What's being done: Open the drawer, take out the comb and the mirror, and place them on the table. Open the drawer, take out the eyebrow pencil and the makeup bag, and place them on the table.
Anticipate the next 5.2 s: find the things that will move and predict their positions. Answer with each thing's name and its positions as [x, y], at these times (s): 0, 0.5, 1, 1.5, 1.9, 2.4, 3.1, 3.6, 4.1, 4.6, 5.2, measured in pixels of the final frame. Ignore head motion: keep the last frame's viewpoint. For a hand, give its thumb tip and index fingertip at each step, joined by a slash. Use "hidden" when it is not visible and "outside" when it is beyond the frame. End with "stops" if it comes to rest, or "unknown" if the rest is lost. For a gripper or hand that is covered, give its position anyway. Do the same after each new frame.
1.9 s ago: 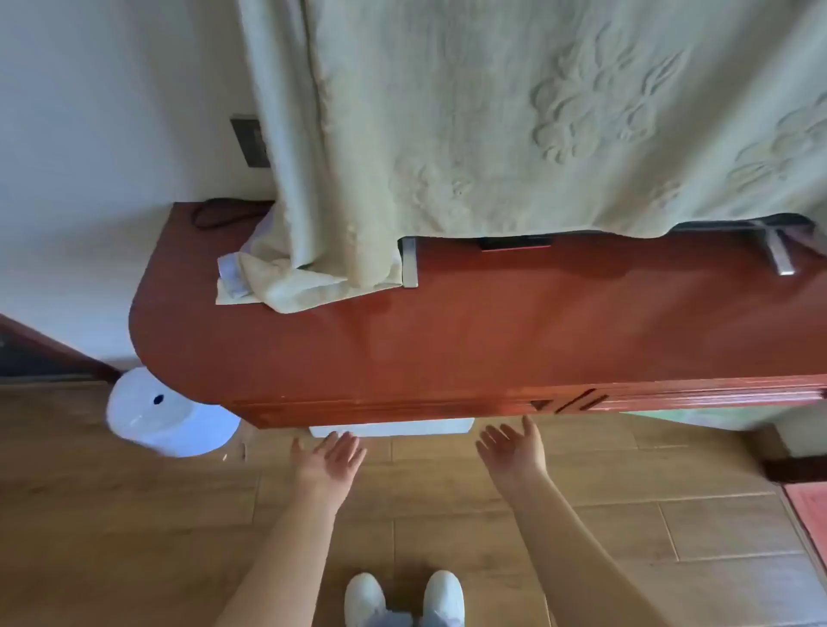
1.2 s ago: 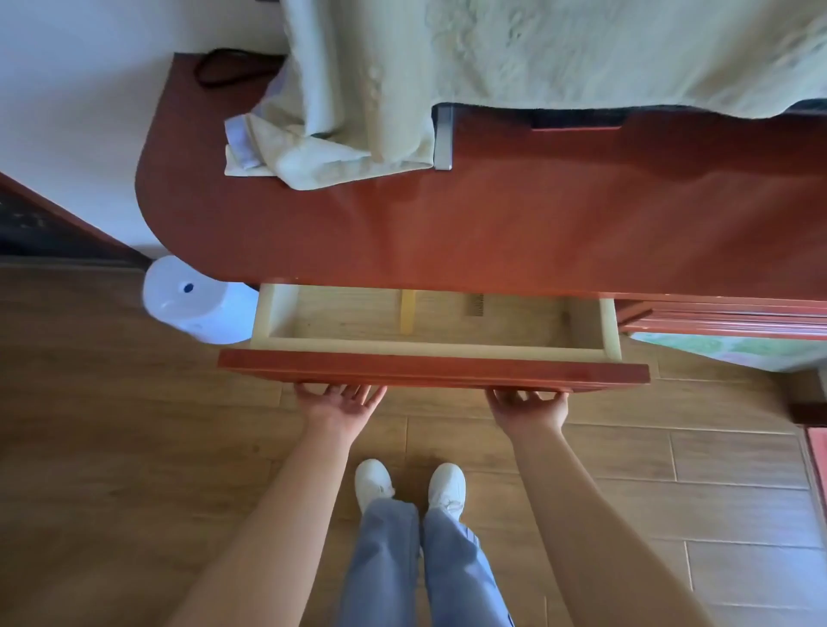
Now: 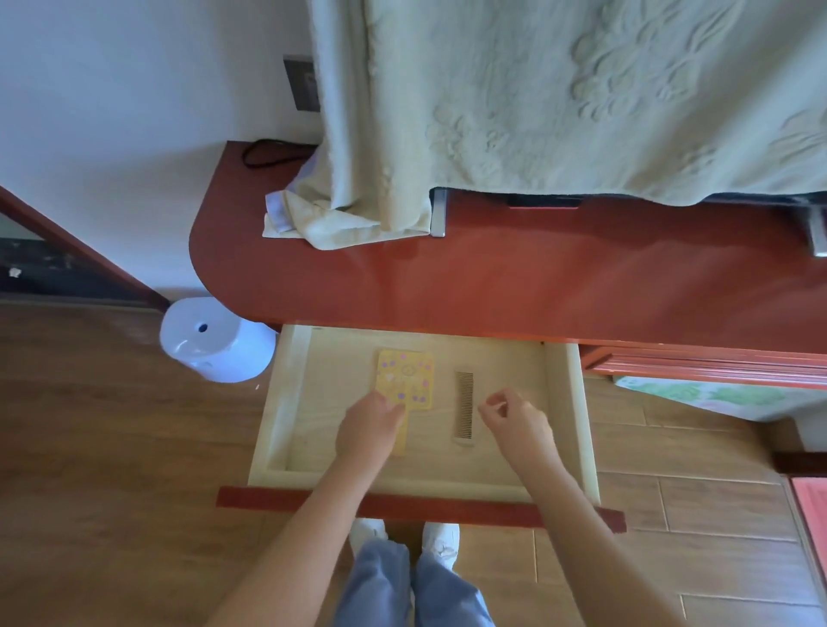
wooden drawer with red front: [424, 429] [424, 429] [424, 429] [424, 429] [424, 429] [424, 429] [425, 405] [430, 360] [425, 351] [397, 351] [397, 351]
yellow hand mirror: [404, 384] [408, 385] [414, 401] [462, 284] [473, 267] stops
cream comb: [467, 406] [465, 402] [468, 422] [534, 300] [525, 281] stops
left hand: [400, 401]/[390, 409] [400, 424]/[385, 414] [411, 442]/[416, 436] [470, 330]/[468, 324] [479, 301]/[455, 287] [463, 367]/[437, 328] [378, 479]/[347, 391] [385, 372]/[372, 302] [395, 342]/[381, 286] [540, 339]/[506, 273] [731, 424]/[705, 323]
right hand: [484, 402]/[488, 402] [458, 412]/[494, 403] [473, 418]/[474, 411] [546, 300]/[550, 286] [534, 283]/[544, 276] [512, 389]/[522, 356] [486, 476]/[528, 405] [486, 369]/[524, 309] [485, 345]/[521, 288] [593, 367]/[646, 330] [826, 452]/outside

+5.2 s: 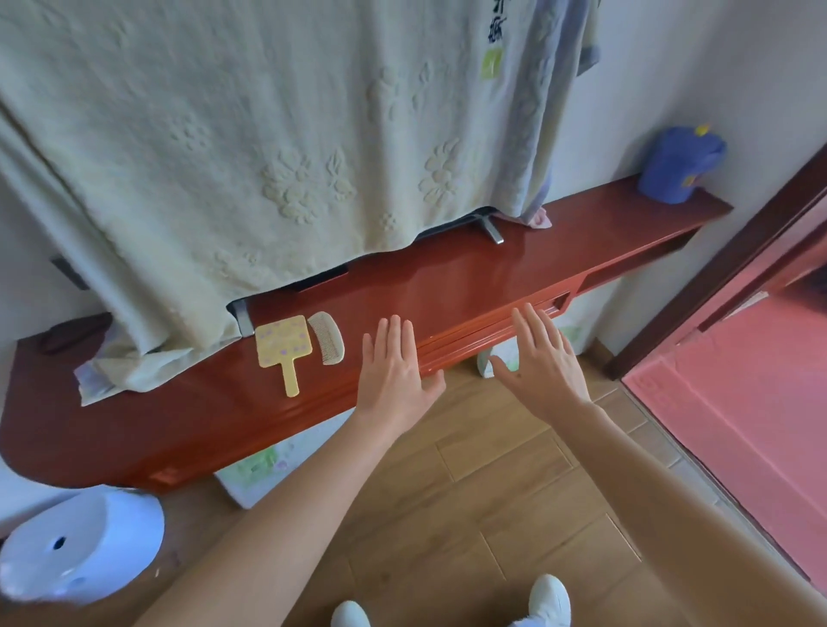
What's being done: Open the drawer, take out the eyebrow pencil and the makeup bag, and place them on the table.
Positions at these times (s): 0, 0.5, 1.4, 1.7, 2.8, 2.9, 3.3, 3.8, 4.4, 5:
wooden drawer with red front: [476, 336] [476, 336] [487, 342] [499, 338] [539, 370] stops
thin pale pink makeup brush: hidden hidden hidden hidden [496, 378] [496, 378] [467, 381] [474, 383] [436, 282] [424, 285]
dark brown eyebrow pencil: hidden hidden hidden hidden [485, 389] [485, 389] [485, 389] [490, 385] [460, 282] [452, 285]
left hand: [439, 365]/[404, 316] [520, 341]/[476, 312] [418, 370]/[430, 363] [422, 379]/[439, 372] [545, 439]/[566, 453] [529, 393]/[547, 407] [474, 386]/[470, 390] [478, 388]/[474, 391] [440, 290]/[432, 291] [428, 285]/[417, 290]
right hand: [492, 355]/[518, 307] [570, 319]/[571, 285] [533, 315]/[523, 319] [545, 324]/[528, 328] [615, 422]/[621, 428] [601, 394]/[603, 401] [488, 381]/[484, 380] [490, 384]/[481, 376] [458, 280]/[454, 268] [452, 279]/[451, 273]

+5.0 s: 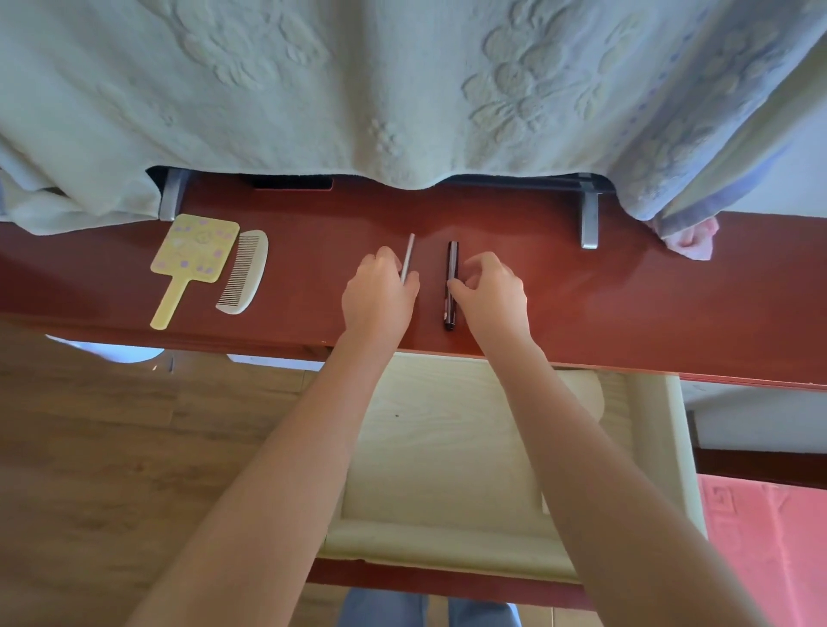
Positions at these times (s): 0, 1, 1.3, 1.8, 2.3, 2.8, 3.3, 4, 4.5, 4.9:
wooden drawer with red front: [485, 468] [485, 468] [485, 468] [485, 468] [485, 468] [498, 466] [502, 427] [518, 378] [539, 379] [539, 379]
thin pale pink makeup brush: [406, 265] [399, 289] stops
cream makeup pouch with snap flap: [581, 401] [569, 450] [596, 466] [584, 305] [575, 268] stops
left hand: [412, 266]/[396, 265] [565, 461]/[539, 433] [587, 479]/[568, 444] [581, 316]/[555, 289] [576, 404]/[543, 349] [476, 588]/[452, 503] [479, 495]/[458, 417] [474, 368]/[470, 314] [501, 366]/[496, 317] [622, 368]/[587, 296]
right hand: [454, 275]/[466, 263] [577, 452]/[596, 444] [602, 472]/[623, 463] [603, 304]/[614, 289] [626, 403]/[630, 364] [597, 600]/[607, 534] [580, 500]/[613, 430] [574, 380]/[612, 328] [592, 370]/[618, 332] [676, 390]/[728, 355]

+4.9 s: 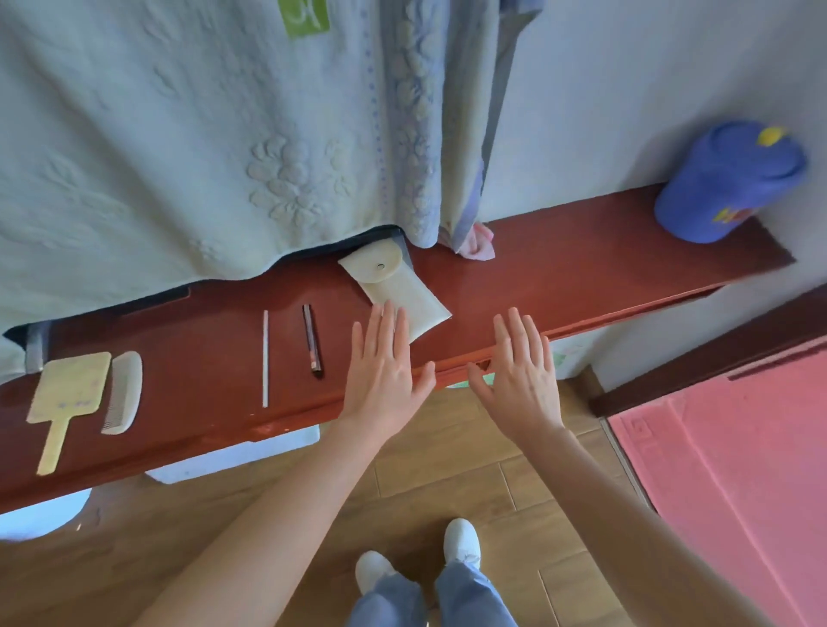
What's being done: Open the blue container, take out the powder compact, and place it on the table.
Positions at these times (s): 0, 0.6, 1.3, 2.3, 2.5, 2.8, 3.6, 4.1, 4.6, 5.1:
blue lid with yellow knob: [759, 147] [759, 147] [759, 147] outside outside outside outside [759, 142] [744, 151] [751, 150]
round white powder compact: hidden hidden hidden [748, 174] [748, 174] [740, 184] [771, 83] [612, 234] [605, 233] [602, 233]
left hand: [427, 360]/[396, 316] [680, 319]/[662, 243] [741, 181]/[714, 131] [756, 140]/[750, 139] [734, 173]/[720, 174] [725, 168]/[716, 164] [763, 78]/[752, 67] [609, 222]/[598, 222] [628, 236]/[587, 213] [610, 227]/[579, 212]
right hand: [473, 361]/[503, 324] [732, 331]/[781, 298] [801, 162]/outside outside outside outside outside [770, 129]/[773, 127] [748, 143]/[755, 137] [719, 144]/[710, 140]

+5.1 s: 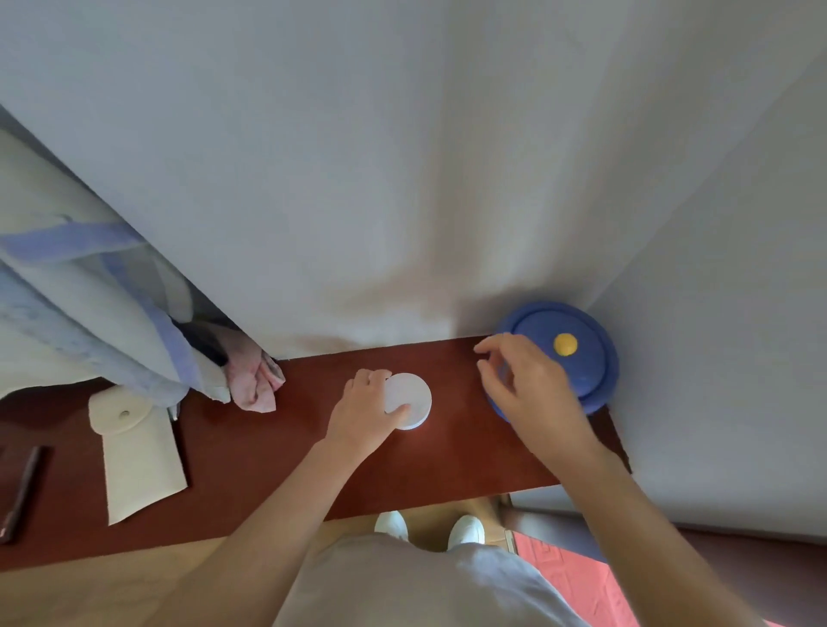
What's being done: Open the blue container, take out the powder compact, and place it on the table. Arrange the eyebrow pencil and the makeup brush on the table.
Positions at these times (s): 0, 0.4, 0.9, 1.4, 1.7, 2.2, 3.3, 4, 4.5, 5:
left hand: [407, 400]/[388, 368] [373, 413]/[368, 395] [171, 512]/[146, 501] outside outside outside outside outside outside outside
right hand: [481, 361]/[478, 349] [423, 401]/[425, 382] [198, 483]/[216, 436] outside outside outside outside outside outside outside

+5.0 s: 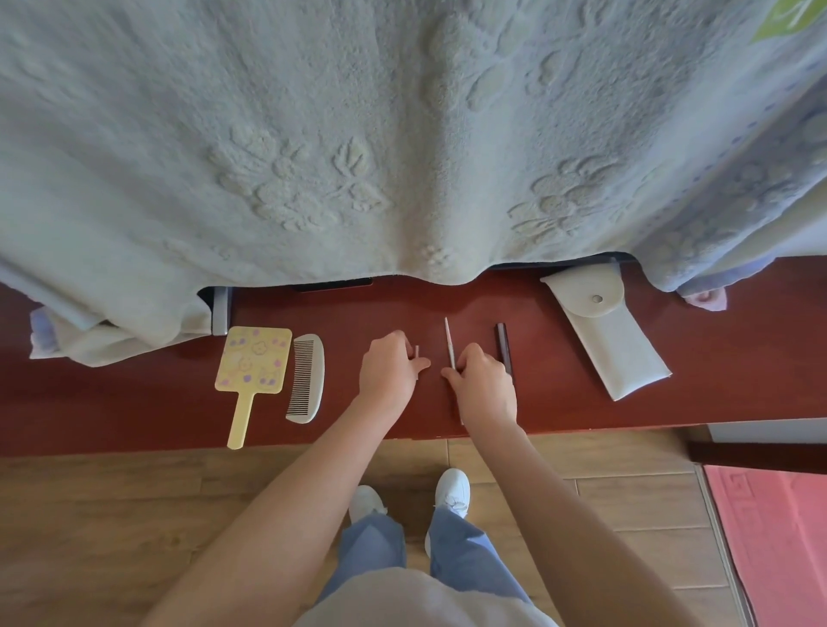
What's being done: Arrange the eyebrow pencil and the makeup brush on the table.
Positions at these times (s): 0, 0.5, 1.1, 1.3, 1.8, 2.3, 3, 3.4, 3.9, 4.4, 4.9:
thin pale pink makeup brush: [452, 357] [470, 388] stops
dark brown eyebrow pencil: [504, 352] [504, 353] [515, 367] [519, 367] [547, 373] [524, 356] stops
cream makeup pouch with snap flap: [607, 328] [607, 328] [607, 328] [607, 328] [607, 328] [607, 328] [607, 328] [607, 328] [602, 329] [619, 372] [639, 394]
small dark brown cap: hidden hidden [517, 340] [523, 336] [508, 322] [494, 349] hidden hidden [501, 358] stops
left hand: [428, 357]/[410, 357] [469, 323]/[462, 332] [525, 311]/[526, 341] [538, 298]/[530, 333] [529, 298]/[516, 325] [504, 347]/[484, 337] [538, 350]/[504, 331] [599, 368]/[549, 309] [607, 343]/[582, 327] [627, 356]/[593, 344] [652, 364]/[638, 329]
right hand: [450, 364]/[465, 366] [502, 358]/[521, 353] [512, 355]/[500, 369] [515, 350]/[504, 376] [538, 369]/[532, 385] [521, 359]/[537, 360] [555, 362]/[563, 348] [612, 366]/[652, 325] [629, 347]/[636, 309] [647, 360]/[643, 339] [659, 353]/[636, 335]

